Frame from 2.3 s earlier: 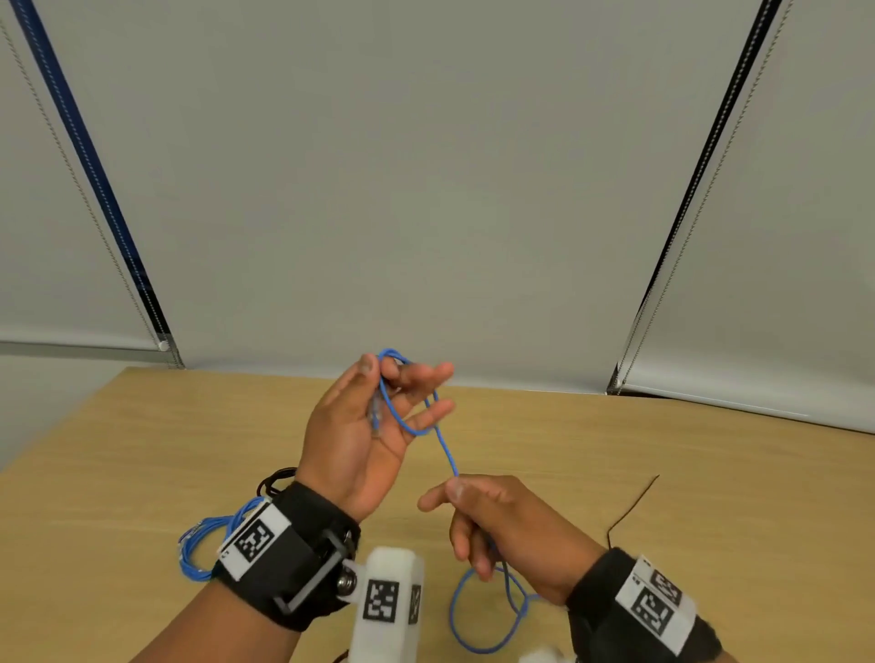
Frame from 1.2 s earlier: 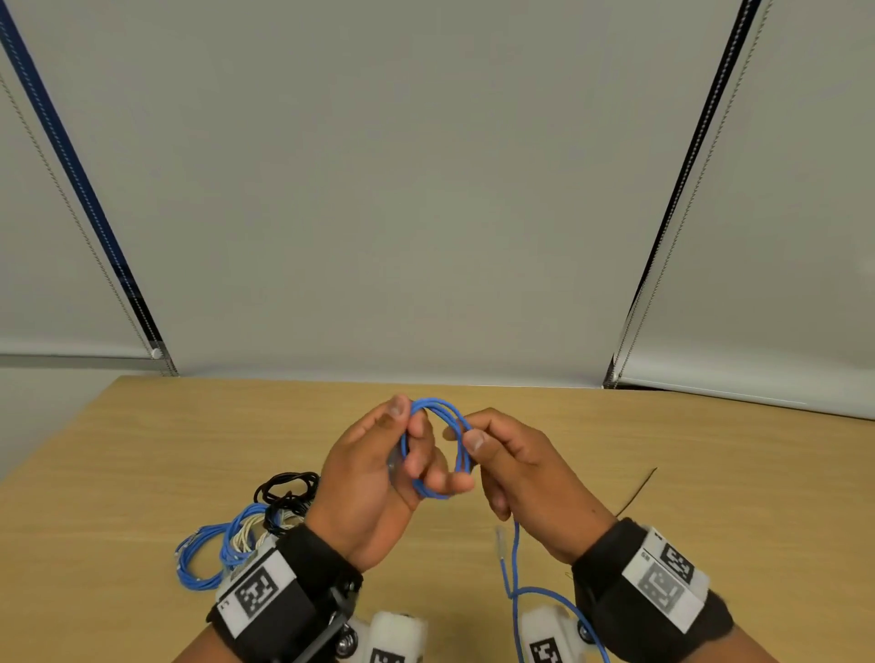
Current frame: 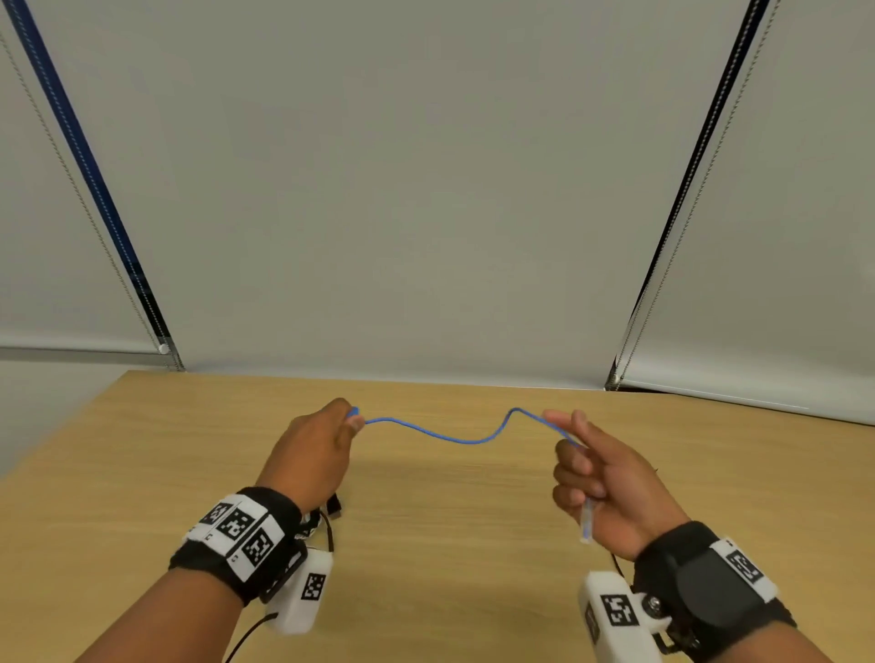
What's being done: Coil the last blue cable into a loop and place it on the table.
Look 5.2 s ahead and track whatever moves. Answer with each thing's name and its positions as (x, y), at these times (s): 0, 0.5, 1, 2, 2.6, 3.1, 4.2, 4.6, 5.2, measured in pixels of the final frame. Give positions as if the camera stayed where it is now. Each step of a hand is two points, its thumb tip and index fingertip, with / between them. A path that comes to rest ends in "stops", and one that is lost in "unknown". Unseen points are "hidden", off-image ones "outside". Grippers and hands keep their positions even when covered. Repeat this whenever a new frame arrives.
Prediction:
long blue network cable: (458, 440) (433, 474) (440, 462) (461, 504) (456, 488) (445, 476) (458, 477) (462, 474) (434, 473)
left hand: (357, 413)/(350, 436) (407, 447)/(411, 474) (422, 407)/(431, 442) (453, 454)/(462, 495) (447, 442)/(459, 463) (430, 443)/(447, 469) (435, 444)/(446, 465) (437, 443)/(443, 466) (411, 444)/(427, 460)
right hand: (572, 415)/(538, 418) (475, 454)/(472, 409) (483, 438)/(468, 448) (466, 456)/(467, 475) (477, 477)/(463, 481) (451, 490)/(460, 515) (494, 439)/(491, 444) (487, 438)/(488, 443) (453, 476)/(464, 462)

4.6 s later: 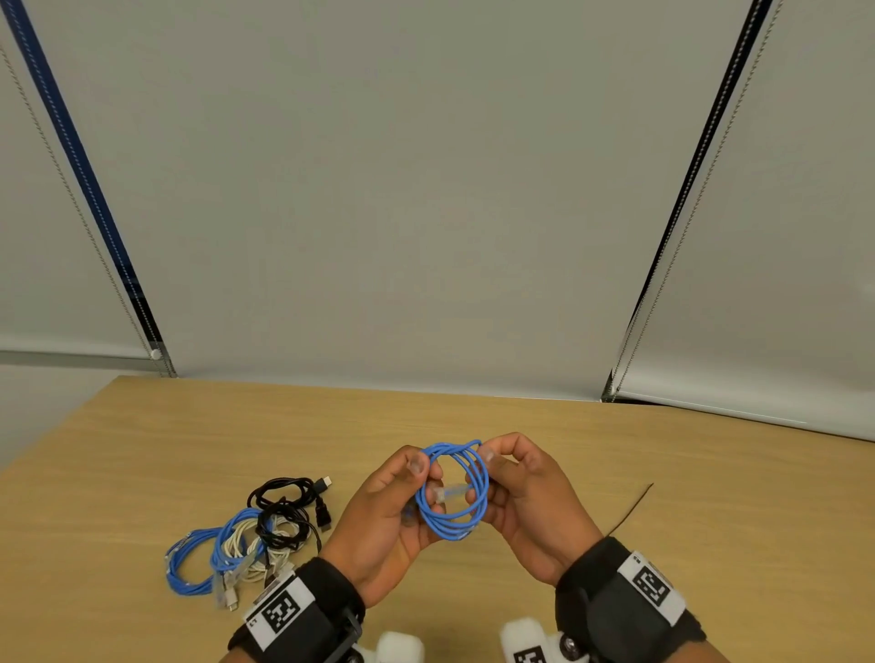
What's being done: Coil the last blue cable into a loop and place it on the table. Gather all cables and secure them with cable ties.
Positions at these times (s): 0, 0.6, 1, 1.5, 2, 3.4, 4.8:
long blue network cable: (453, 489) (425, 487) (425, 504) (375, 553) (266, 568) (207, 612) (94, 616)
coiled black cables: (288, 511) (288, 511) (288, 511) (288, 511) (288, 511) (247, 615) (162, 628)
left hand: (428, 457)/(434, 481) (401, 457)/(418, 474) (396, 474)/(418, 492) (357, 530)/(357, 556) (263, 551)/(258, 563) (214, 598)/(236, 596) (142, 619)/(145, 617)
right hand: (480, 452)/(480, 458) (444, 491)/(455, 477) (455, 497)/(449, 497) (408, 540)/(403, 534) (319, 553)/(307, 548) (258, 576)/(221, 589) (225, 565)/(216, 566)

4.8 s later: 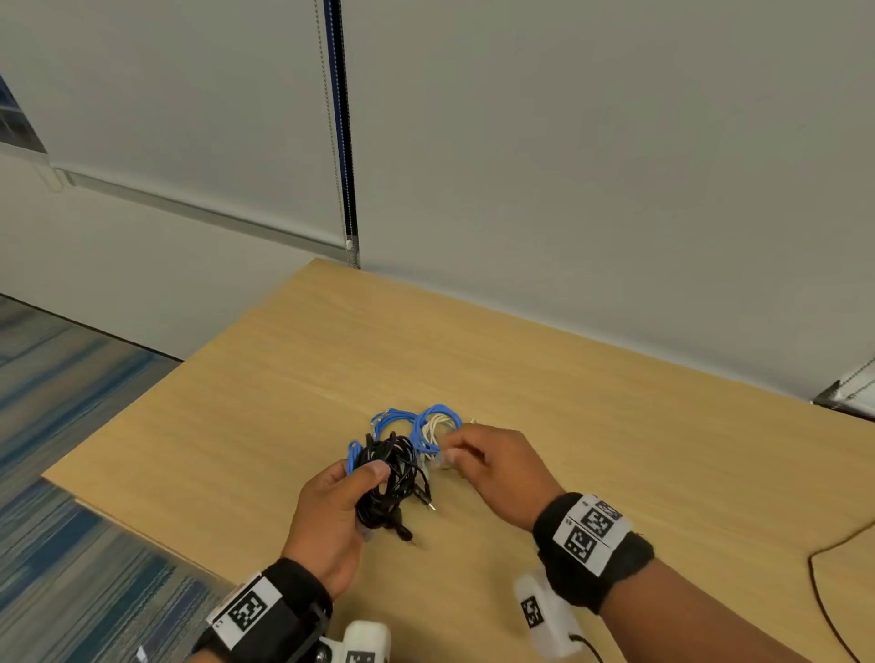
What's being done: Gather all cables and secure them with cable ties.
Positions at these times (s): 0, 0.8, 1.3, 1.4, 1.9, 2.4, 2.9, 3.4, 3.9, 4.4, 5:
long blue network cable: (355, 455) (335, 444) (342, 450) (315, 452) (273, 452) (337, 432) (329, 450) (287, 450) (279, 447) (293, 450) (307, 442)
coiled black cables: (392, 481) (375, 462) (370, 452) (343, 459) (302, 458) (361, 434) (351, 447) (313, 447) (304, 444) (318, 448) (332, 437)
small coiled blue cable: (437, 429) (452, 413) (380, 471) (358, 471) (324, 465) (379, 458) (369, 474) (334, 469) (326, 467) (338, 472) (354, 462)
coiled blue cable with clear plugs: (395, 425) (395, 425) (395, 425) (395, 425) (397, 433) (391, 420) (392, 438) (361, 442) (354, 442) (365, 448) (379, 443)
coiled white cables: (439, 437) (439, 437) (439, 437) (439, 437) (439, 437) (439, 437) (439, 437) (438, 503) (434, 451) (469, 455) (473, 455)
left hand: (390, 471)/(390, 469) (363, 449)/(372, 451) (385, 456)/(386, 449) (355, 455)/(355, 461) (313, 439)/(316, 460) (376, 429)/(389, 427) (375, 455)/(386, 451) (340, 446)/(338, 445) (331, 446)/(331, 442) (343, 450)/(344, 446) (363, 438)/(362, 439)
right hand: (449, 449)/(436, 446) (468, 422)/(468, 435) (396, 488)/(402, 490) (398, 459)/(395, 467) (404, 454)/(398, 445) (396, 450)/(390, 445) (394, 479)/(379, 480) (432, 506)/(434, 484) (443, 438)/(452, 423) (473, 446)/(483, 447) (474, 449)/(476, 461)

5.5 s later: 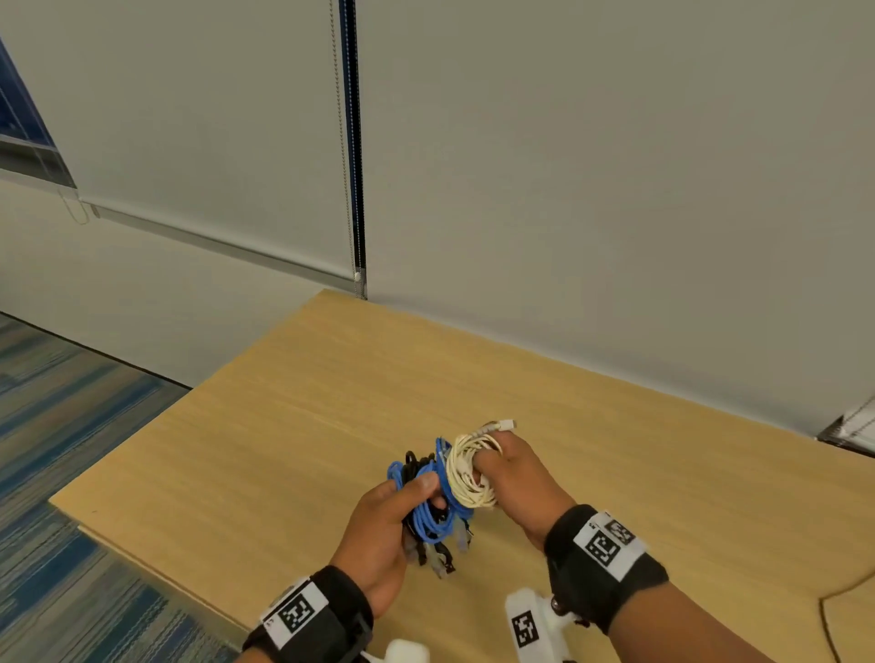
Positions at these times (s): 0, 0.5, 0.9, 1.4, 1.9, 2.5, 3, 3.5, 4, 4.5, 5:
long blue network cable: (396, 474) (389, 465) (403, 466) (483, 460) (575, 489) (459, 446) (406, 432) (420, 435) (448, 443) (456, 459) (457, 462)
coiled black cables: (414, 474) (402, 466) (416, 463) (494, 463) (589, 494) (474, 447) (423, 434) (439, 437) (468, 451) (479, 475) (475, 478)
small coiled blue cable: (429, 509) (413, 495) (421, 495) (498, 490) (596, 527) (488, 476) (437, 454) (450, 453) (481, 465) (497, 488) (485, 497)
coiled blue cable with clear plugs: (448, 478) (442, 492) (462, 494) (541, 509) (638, 545) (521, 484) (468, 462) (479, 443) (500, 450) (509, 471) (505, 488)
coiled white cables: (473, 469) (446, 479) (455, 484) (525, 494) (615, 533) (509, 468) (462, 453) (478, 468) (504, 481) (519, 504) (501, 522)
black cable tie: (822, 604) (822, 604) (822, 604) (822, 604) (834, 610) (655, 485) (599, 474) (559, 468) (526, 476) (545, 496) (605, 603)
left hand: (436, 477)/(445, 498) (443, 478)/(437, 453) (450, 482)/(453, 458) (523, 490)/(527, 478) (624, 524)/(613, 510) (520, 459)/(487, 446) (462, 437)/(435, 434) (481, 454)/(442, 438) (507, 474)/(487, 463) (469, 471)/(481, 491) (462, 468)/(468, 474)
right hand: (476, 458)/(473, 468) (448, 458)/(453, 476) (460, 462)/(456, 458) (567, 482)/(559, 471) (829, 592)/(870, 618) (653, 506)/(635, 481) (577, 462)/(564, 471) (537, 460)/(522, 464) (536, 477)/(527, 489) (540, 501)/(543, 527) (534, 531)/(503, 534)

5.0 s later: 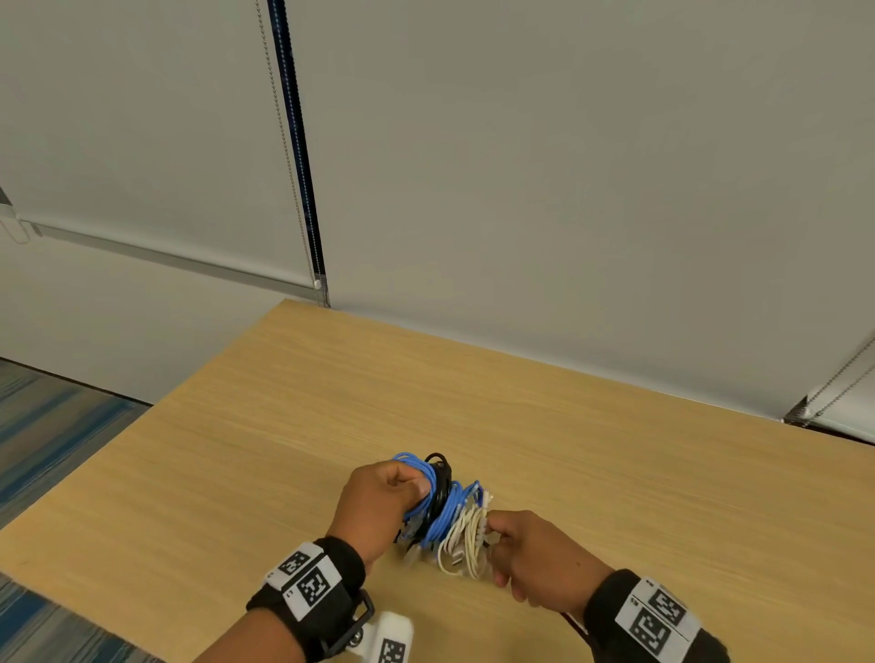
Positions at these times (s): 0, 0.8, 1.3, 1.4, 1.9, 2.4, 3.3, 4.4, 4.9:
long blue network cable: (416, 478) (434, 478) (434, 473) (430, 468) (430, 496) (428, 503) (424, 502) (427, 509) (422, 515)
coiled black cables: (435, 495) (416, 533) (413, 534) (415, 530) (417, 533) (417, 535) (417, 535) (423, 538) (418, 547)
small coiled blue cable: (446, 514) (429, 538) (434, 536) (434, 531) (439, 531) (439, 522) (441, 522) (444, 527) (441, 530)
coiled blue cable with clear plugs: (466, 503) (448, 534) (453, 527) (452, 523) (456, 521) (454, 513) (453, 512) (458, 517) (452, 525)
coiled white cables: (465, 539) (458, 564) (472, 551) (471, 544) (473, 546) (476, 522) (477, 518) (479, 527) (479, 534)
black cable tie: (569, 621) (514, 534) (477, 464) (477, 464) (466, 452) (451, 442) (448, 443) (455, 467) (424, 463)
left hand: (422, 484)/(427, 491) (431, 483)/(438, 480) (431, 476)/(433, 468) (427, 474)/(436, 467) (444, 467)/(425, 430) (440, 458)/(444, 464) (436, 456)/(441, 460) (441, 460)/(451, 457) (431, 465)/(444, 467)
right hand: (496, 547)/(464, 553) (478, 527)/(465, 540) (474, 477)/(471, 492) (472, 474)/(460, 475) (468, 456)/(452, 445) (460, 441)/(450, 438) (463, 440)/(450, 437) (456, 429)/(462, 446) (440, 451)/(448, 487)

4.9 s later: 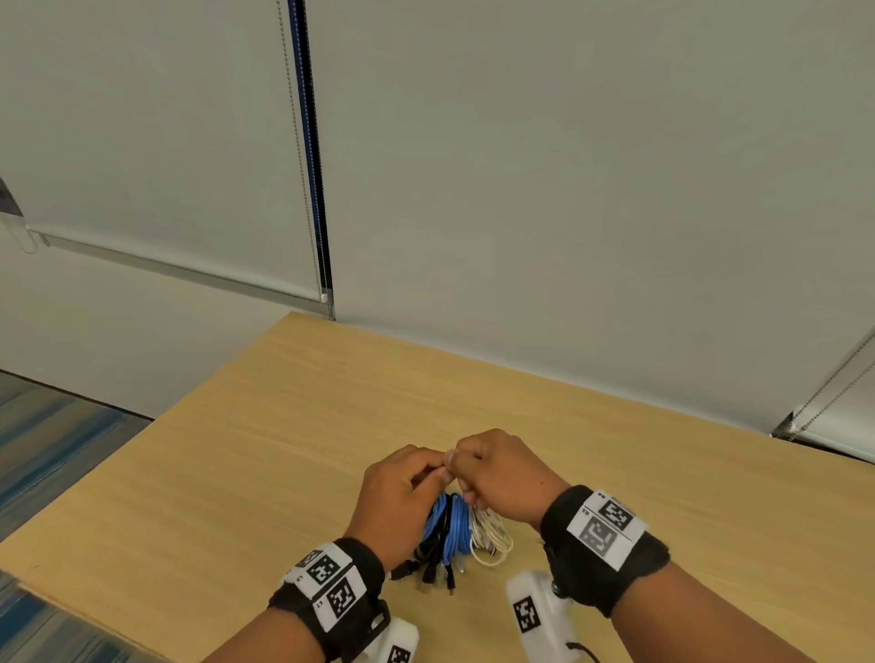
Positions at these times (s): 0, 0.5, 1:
coiled black cables: (431, 547) (400, 533) (431, 513)
small coiled blue cable: (453, 530) (423, 507) (445, 498)
coiled blue cable with clear plugs: (463, 526) (434, 500) (457, 494)
coiled white cables: (489, 535) (453, 503) (480, 492)
black cable tie: (451, 462) (432, 456) (480, 440)
left hand: (443, 469)/(455, 471) (425, 472)/(423, 478) (443, 461)/(454, 463)
right hand: (451, 456)/(461, 489) (440, 387)/(438, 425) (522, 462)/(522, 483)

